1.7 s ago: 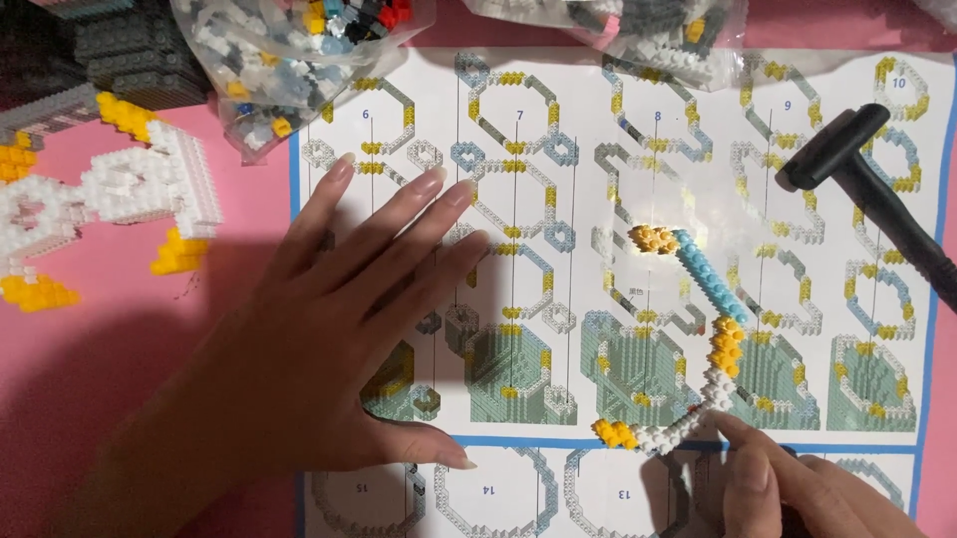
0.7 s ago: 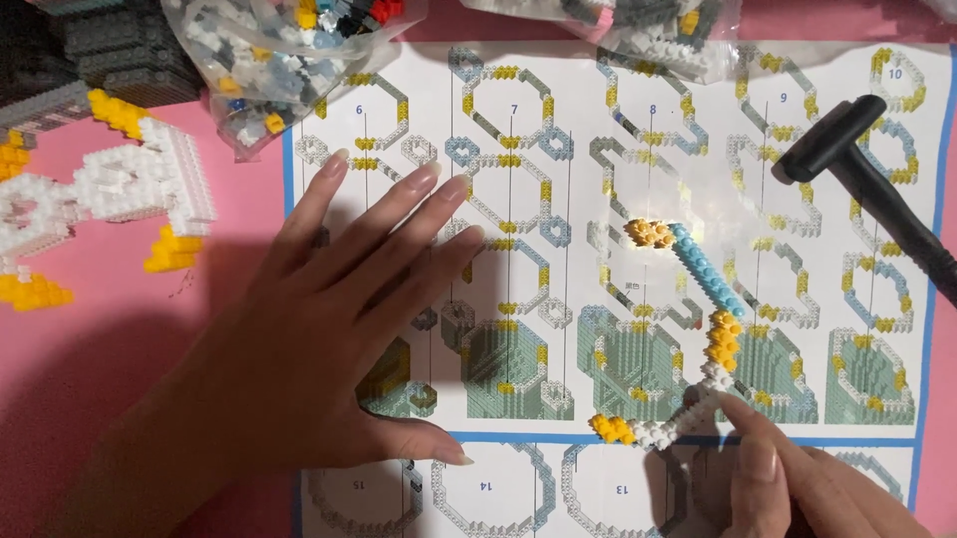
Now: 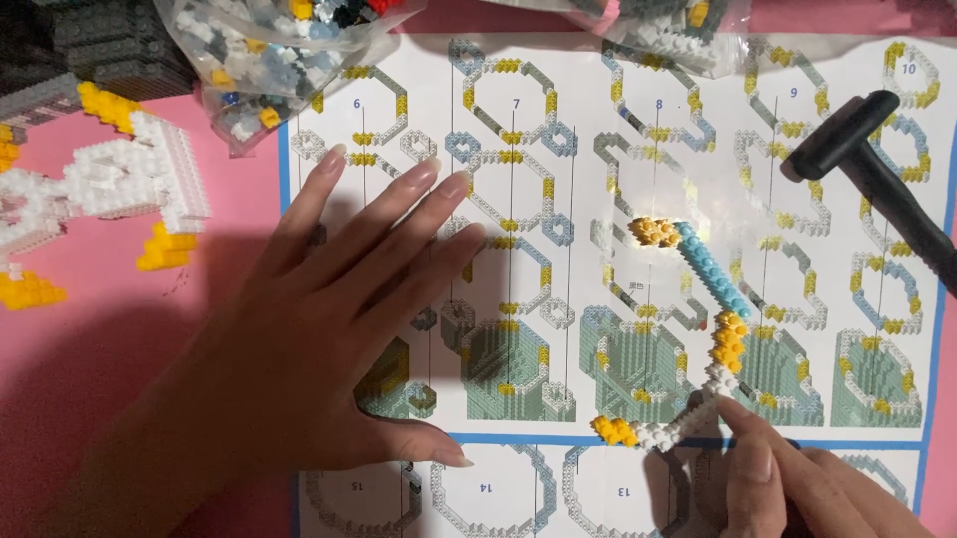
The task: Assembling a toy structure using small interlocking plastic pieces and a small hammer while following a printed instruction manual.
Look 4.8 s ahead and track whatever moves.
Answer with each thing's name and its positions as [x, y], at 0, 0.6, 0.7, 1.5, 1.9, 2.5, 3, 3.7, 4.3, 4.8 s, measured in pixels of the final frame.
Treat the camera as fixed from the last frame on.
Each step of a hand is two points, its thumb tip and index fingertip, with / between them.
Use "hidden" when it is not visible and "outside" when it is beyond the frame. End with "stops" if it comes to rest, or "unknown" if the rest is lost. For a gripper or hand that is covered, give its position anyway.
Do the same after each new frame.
curved yellow, blue and white block chain: [728, 342] [728, 342] [728, 342] [728, 342] [728, 342] [728, 342] [735, 372] [730, 446] [723, 425] [701, 368]
left hand: [471, 464]/[477, 237] [472, 465]/[479, 237] [470, 469]/[479, 237] [471, 467]/[473, 237] [471, 463]/[481, 234] [469, 466]/[484, 240] [466, 482]/[480, 250] [459, 483]/[475, 254] [466, 492]/[481, 251] [472, 473]/[479, 253]
right hand: [718, 424]/[714, 400] [697, 431]/[726, 400] [663, 449]/[728, 395] [734, 427]/[746, 396] [720, 421]/[734, 392] [626, 457]/[671, 400] [667, 488]/[668, 467] outside outside [717, 522]/[710, 471]

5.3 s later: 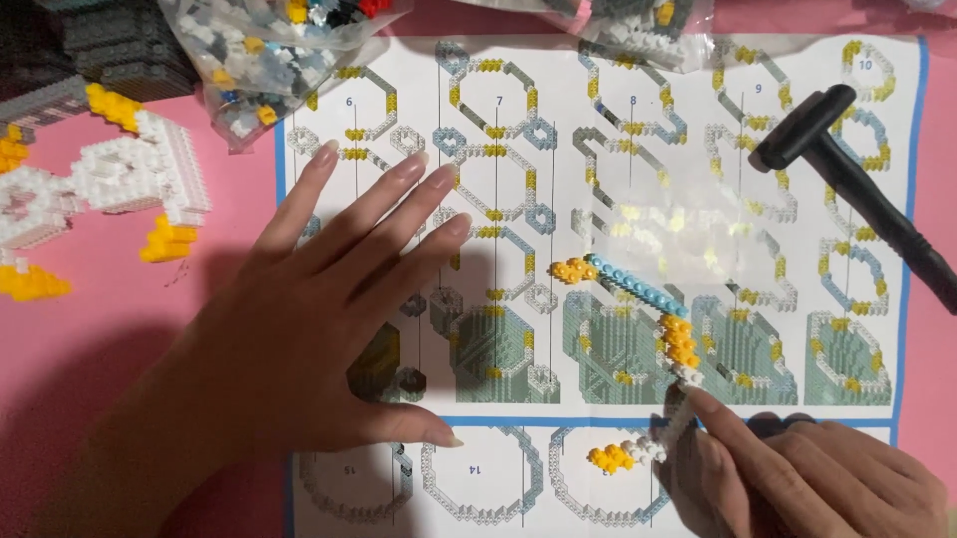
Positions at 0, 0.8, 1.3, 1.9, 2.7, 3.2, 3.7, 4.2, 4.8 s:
left hand: [453, 447]/[468, 231] [464, 437]/[469, 218] [463, 444]/[467, 221] [463, 442]/[467, 221] [465, 441]/[469, 222] [462, 442]/[465, 223] [459, 447]/[462, 224] [462, 449]/[463, 217] [453, 438]/[451, 211]
right hand: [728, 435]/[698, 386] [718, 446]/[706, 389] [721, 432]/[706, 375] [718, 423]/[698, 361] [689, 414]/[711, 335] [700, 453]/[735, 318] [651, 377]/[679, 273] [667, 385]/[690, 278] [592, 296]/[587, 262]

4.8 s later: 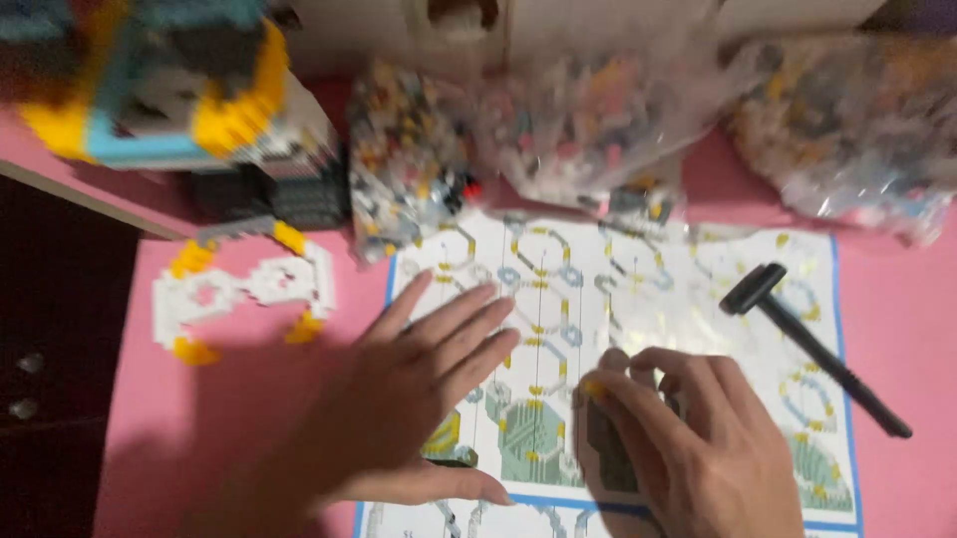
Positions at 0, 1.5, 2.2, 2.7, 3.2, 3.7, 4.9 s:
curved yellow, blue and white block chain: hidden [702, 527] [729, 456] [713, 436] [719, 431] [712, 439] [685, 435]
left hand: [505, 499]/[517, 333] outside/[716, 497] [766, 402]/[753, 403] [725, 369]/[715, 381] [730, 373]/[716, 369] [724, 391]/[711, 378] [699, 421]/[655, 338]
right hand: [607, 399]/[604, 374] [668, 444]/[655, 454] outside [956, 99]/[946, 113] outside/[943, 81] outside/[945, 49] [925, 441]/[888, 417]

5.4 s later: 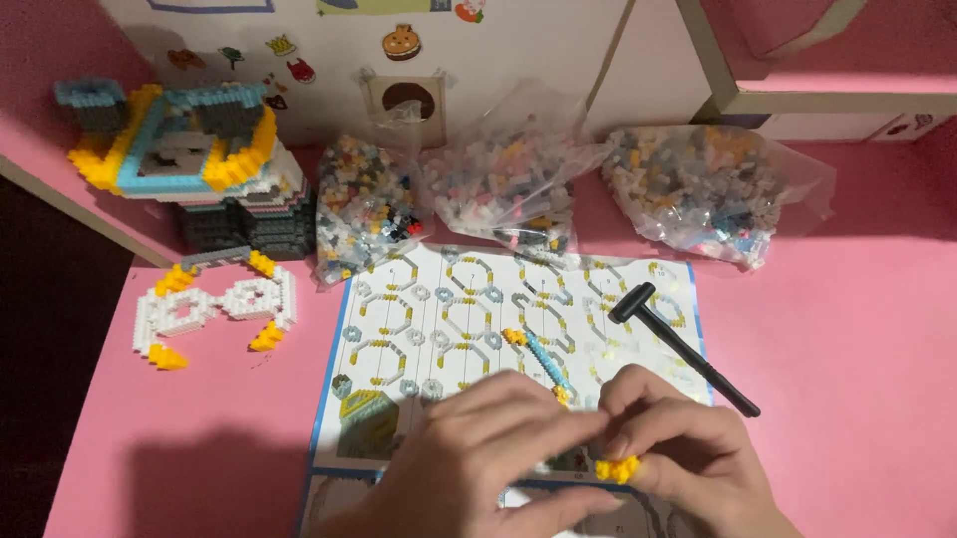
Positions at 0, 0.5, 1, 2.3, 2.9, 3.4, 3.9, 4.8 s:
small yellow block: [607, 471] [575, 487] [562, 501] hidden hidden hidden hidden [447, 324]
small yellow block: [627, 468] [592, 479] [605, 448] hidden hidden hidden hidden hidden
left hand: [613, 495]/[593, 423] [595, 486]/[565, 478] [581, 506]/[553, 494] [538, 379]/[503, 341] [507, 346]/[489, 352] [450, 318]/[449, 319] [446, 314]/[454, 317] [448, 331]/[467, 321]
right hand: [627, 469]/[616, 457] [597, 482]/[586, 470] [597, 448]/[588, 443] [749, 246]/[760, 239] [531, 350]/[528, 322] [522, 353]/[511, 333] [530, 373]/[516, 325] [537, 370]/[518, 358]

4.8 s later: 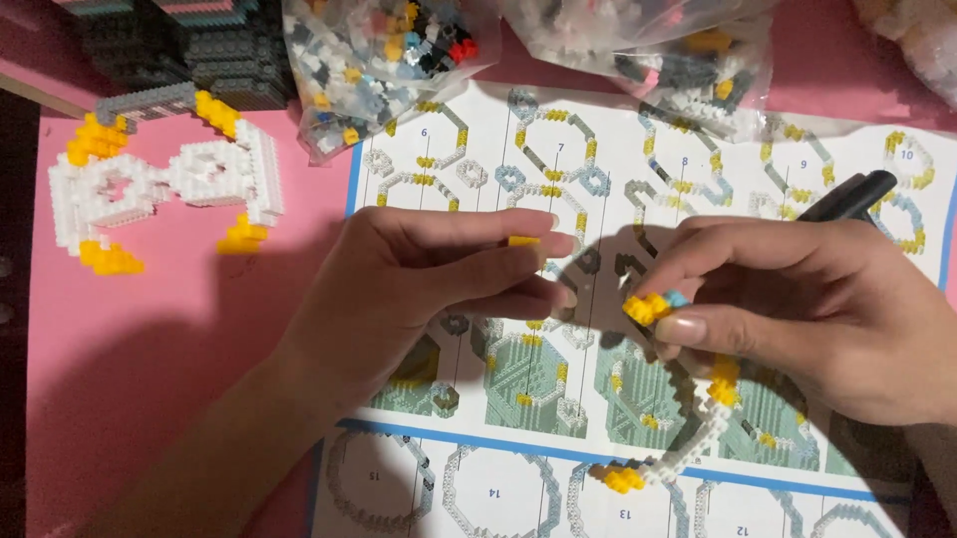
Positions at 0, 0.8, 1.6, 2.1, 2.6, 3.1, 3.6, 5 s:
curved yellow, blue and white block chain: [724, 381] [705, 382] [724, 404] [728, 401] [724, 403] [721, 405] [717, 401] [696, 394]
small yellow block: [523, 242] [603, 330] [607, 348] [601, 341] [600, 346] [598, 346] [596, 345] [594, 337]
left hand: [526, 260]/[557, 235] [580, 338]/[594, 332] [593, 362]/[606, 363] [588, 338]/[600, 356] [592, 343]/[604, 364] [591, 338]/[603, 364] [588, 337]/[604, 362] [586, 330]/[604, 345]
right hand: [673, 327]/[638, 301] [642, 334]/[596, 320] [639, 344]/[609, 338] [639, 338]/[611, 333] [640, 339]/[609, 333] [640, 343]/[608, 333] [637, 338]/[607, 330] [627, 332]/[609, 320]

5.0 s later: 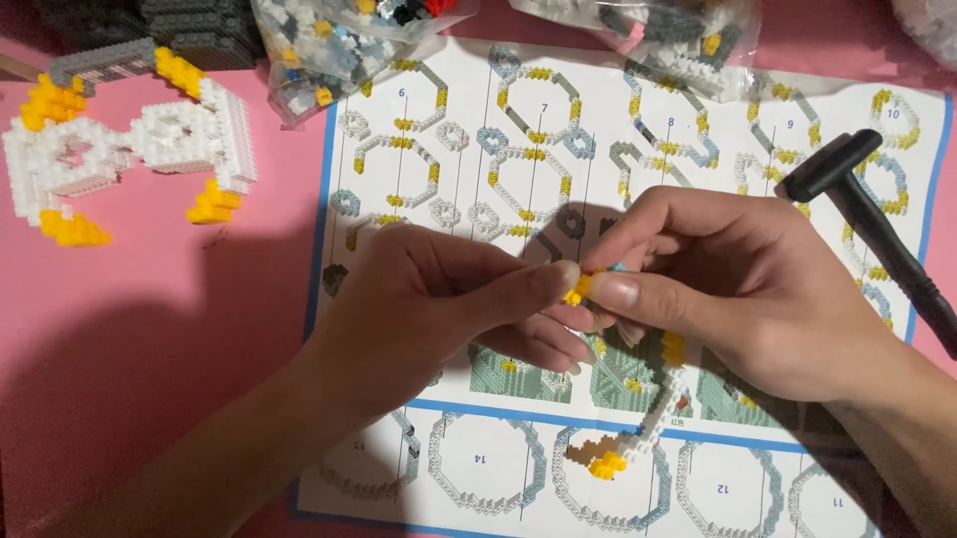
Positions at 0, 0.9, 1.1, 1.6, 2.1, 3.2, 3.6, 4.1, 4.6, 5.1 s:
curved yellow, blue and white block chain: [673, 350] [677, 360] [681, 360] [679, 347] [684, 354] [673, 378] [668, 369] [672, 373] [700, 406] [711, 416]
small black hammer: [882, 236] [882, 236] [882, 236] [882, 236] [882, 236] [651, 288] [645, 295] [655, 293] [919, 306] [836, 346]
small yellow block: [571, 296] [571, 304] [575, 305] [569, 286] [552, 280] [531, 292] [524, 292] [528, 290] [594, 304] [641, 307]
left hand: [562, 286]/[583, 304] [563, 292]/[580, 307] [564, 292]/[584, 306] [556, 276]/[517, 325] [541, 282]/[537, 218] [513, 287]/[498, 288] [512, 293]/[487, 292] [501, 275]/[489, 286] [555, 291]/[574, 270] outside/[764, 486]
right hand: [605, 290]/[587, 280] [591, 297]/[585, 296] [592, 296]/[590, 302] [665, 250]/[641, 225] [947, 371]/outside [734, 390]/[731, 356] [725, 400]/[722, 363] [744, 402]/[740, 370] outside [926, 481]/[902, 457]

